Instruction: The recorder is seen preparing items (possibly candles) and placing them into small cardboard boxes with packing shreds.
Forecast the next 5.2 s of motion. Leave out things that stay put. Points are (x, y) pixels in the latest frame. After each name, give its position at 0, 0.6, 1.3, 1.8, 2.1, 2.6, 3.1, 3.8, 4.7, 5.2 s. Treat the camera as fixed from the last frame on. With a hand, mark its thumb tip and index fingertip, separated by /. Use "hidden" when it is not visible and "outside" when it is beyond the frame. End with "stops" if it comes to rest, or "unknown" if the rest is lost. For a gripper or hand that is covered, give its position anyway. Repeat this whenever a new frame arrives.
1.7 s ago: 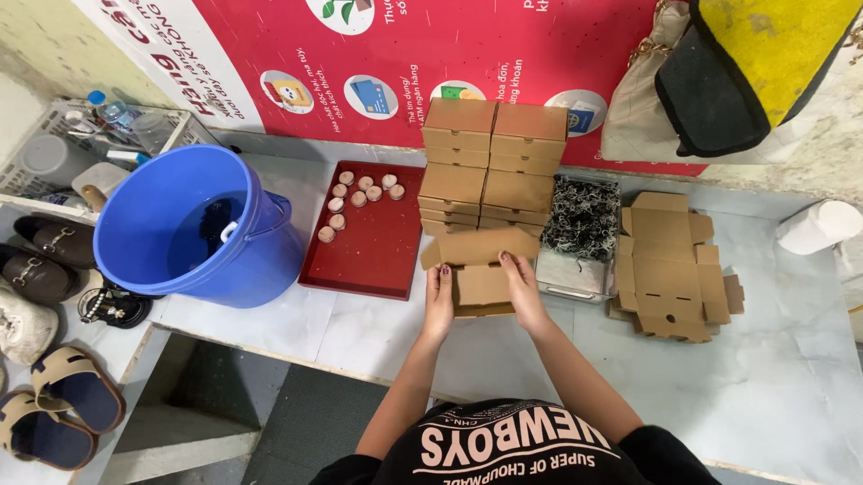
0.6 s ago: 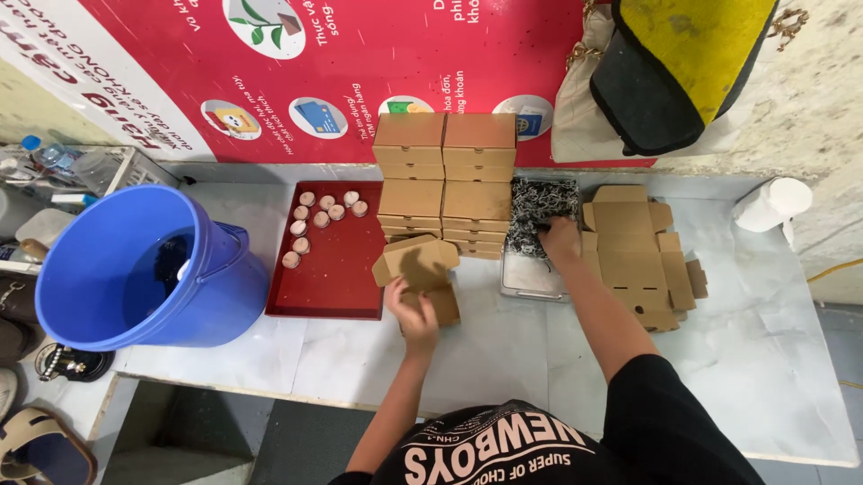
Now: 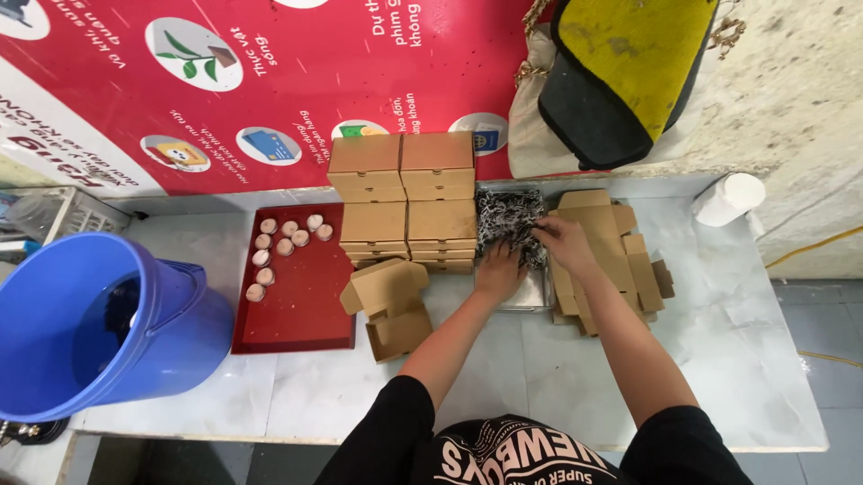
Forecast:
clump of black and white paper shreds: (537, 233) (577, 228) (608, 271) (590, 295) (572, 281) (616, 292) (638, 294) (542, 291) (398, 328) (396, 330)
left hand: (527, 268)/(520, 246) (527, 259)/(508, 247) (528, 293)/(520, 263) (533, 300)/(509, 249) (526, 284)/(532, 276) (516, 256)/(503, 228) (515, 263)/(514, 232) (469, 293)/(483, 276) (396, 342)/(391, 332) (361, 331)/(352, 311)
right hand: (534, 232)/(536, 225) (600, 219)/(587, 206) (639, 247)/(633, 256) (616, 254)/(609, 256) (593, 244)/(594, 240) (650, 249)/(648, 264) (675, 254)/(673, 273) (558, 252)/(558, 262) (417, 325)/(404, 318) (424, 332)/(409, 338)

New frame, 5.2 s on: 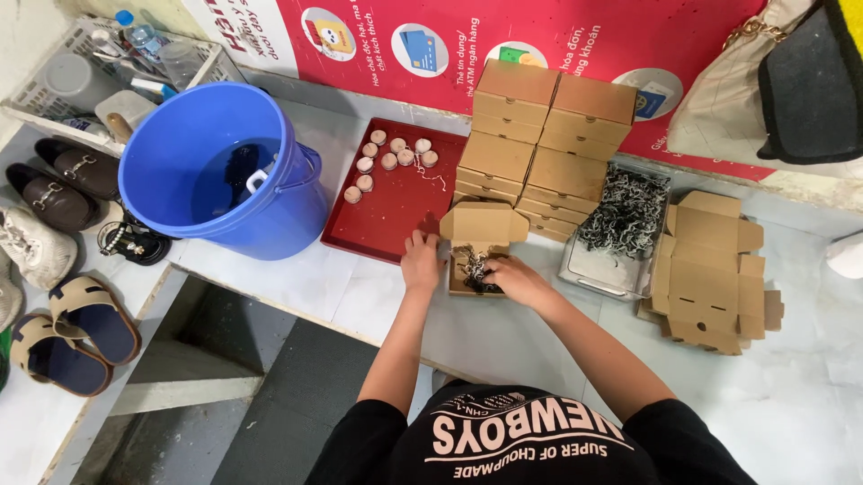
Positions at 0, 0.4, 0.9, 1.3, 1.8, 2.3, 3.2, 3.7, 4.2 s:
single white paper shred: (433, 176) (433, 176) (433, 176) (433, 176) (433, 176) (433, 176) (426, 171) (479, 242) (489, 278)
left hand: (440, 262)/(437, 241) (442, 252)/(448, 246) (481, 270)/(487, 261) (458, 276)/(453, 256) (491, 294)/(478, 286) (491, 303)/(478, 277) (427, 184)/(426, 182) (488, 271)/(488, 263) (480, 282)/(481, 276)
right hand: (501, 281)/(484, 283) (504, 284)/(484, 286) (499, 285)/(484, 286) (513, 267)/(518, 249) (493, 283)/(496, 285) (500, 287)/(497, 283) (633, 261)/(626, 253) (487, 283)/(488, 229) (507, 285)/(502, 282)

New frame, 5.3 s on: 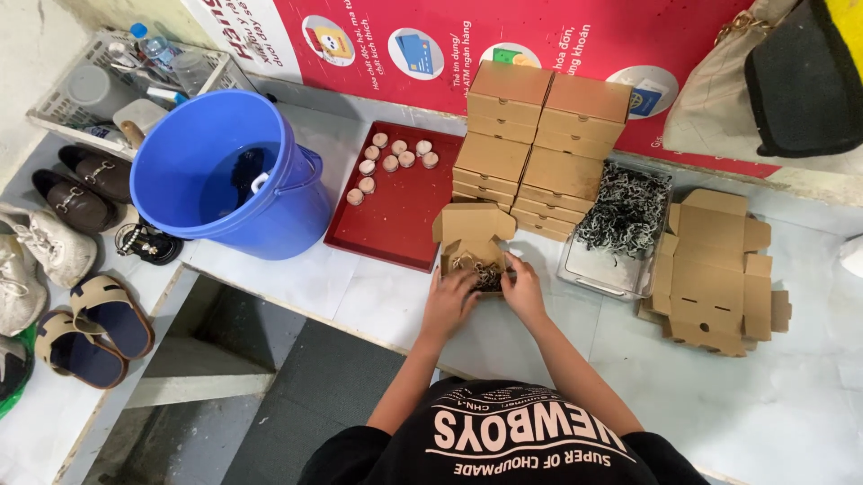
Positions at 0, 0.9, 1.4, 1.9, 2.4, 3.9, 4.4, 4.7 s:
small clear plastic bag: hidden hidden hidden hidden hidden (528, 239) (450, 236) (435, 239)
left hand: (480, 300)/(479, 281) (463, 282)/(463, 280) (477, 284)/(441, 259) (469, 284)/(441, 256) (510, 286)/(454, 250) (508, 253)/(507, 228) (457, 245)/(459, 242) (435, 247)/(438, 243)
right hand: (505, 274)/(506, 251) (502, 277)/(506, 255) (492, 283)/(504, 257) (488, 278)/(506, 256) (603, 257)/(608, 247) (555, 254)/(550, 253) (462, 249)/(454, 227) (438, 256)/(441, 247)

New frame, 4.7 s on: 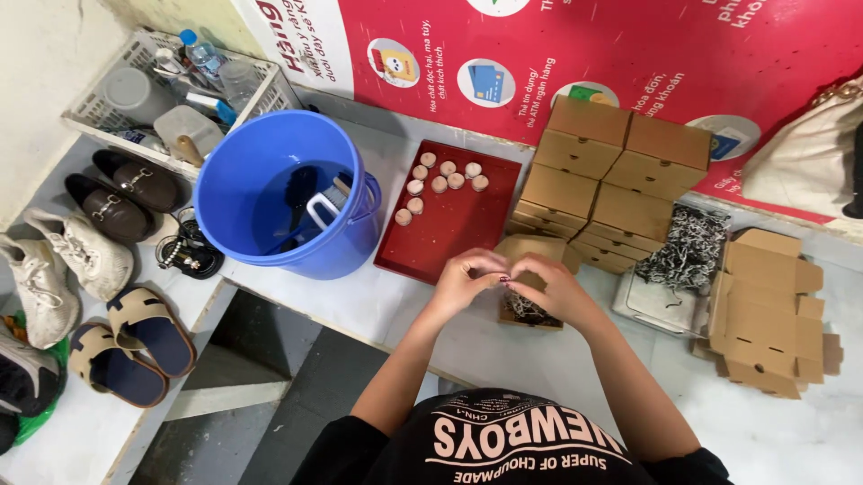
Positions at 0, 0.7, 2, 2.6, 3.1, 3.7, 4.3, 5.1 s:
small open cardboard box: (533, 283) (533, 283) (533, 283) (533, 283) (533, 283) (533, 283) (532, 276) (578, 248)
clump of black and white paper shreds: (529, 309) (529, 309) (529, 309) (529, 309) (529, 309) (529, 309) (522, 301) (570, 289)
small clear plastic bag: (506, 269) (438, 256) (466, 244) (561, 268) (564, 284) (542, 278) (529, 296) (576, 286)
pink tealight candle: (403, 217) (403, 217) (525, 226) (570, 263) (565, 293) (553, 283) (535, 301) (592, 291)
left hand: (504, 277)/(506, 273) (419, 248)/(417, 245) (446, 253)/(453, 243) (547, 288)/(557, 284) (558, 277)/(559, 266) (515, 281)/(514, 276) (505, 306)/(494, 285) (561, 310)/(525, 252)
right hand: (511, 288)/(512, 279) (460, 274)/(455, 280) (522, 244)/(532, 216) (582, 277)/(577, 249) (596, 273)/(594, 255) (577, 282)/(574, 278) (548, 308)/(564, 282) (625, 271)/(612, 257)

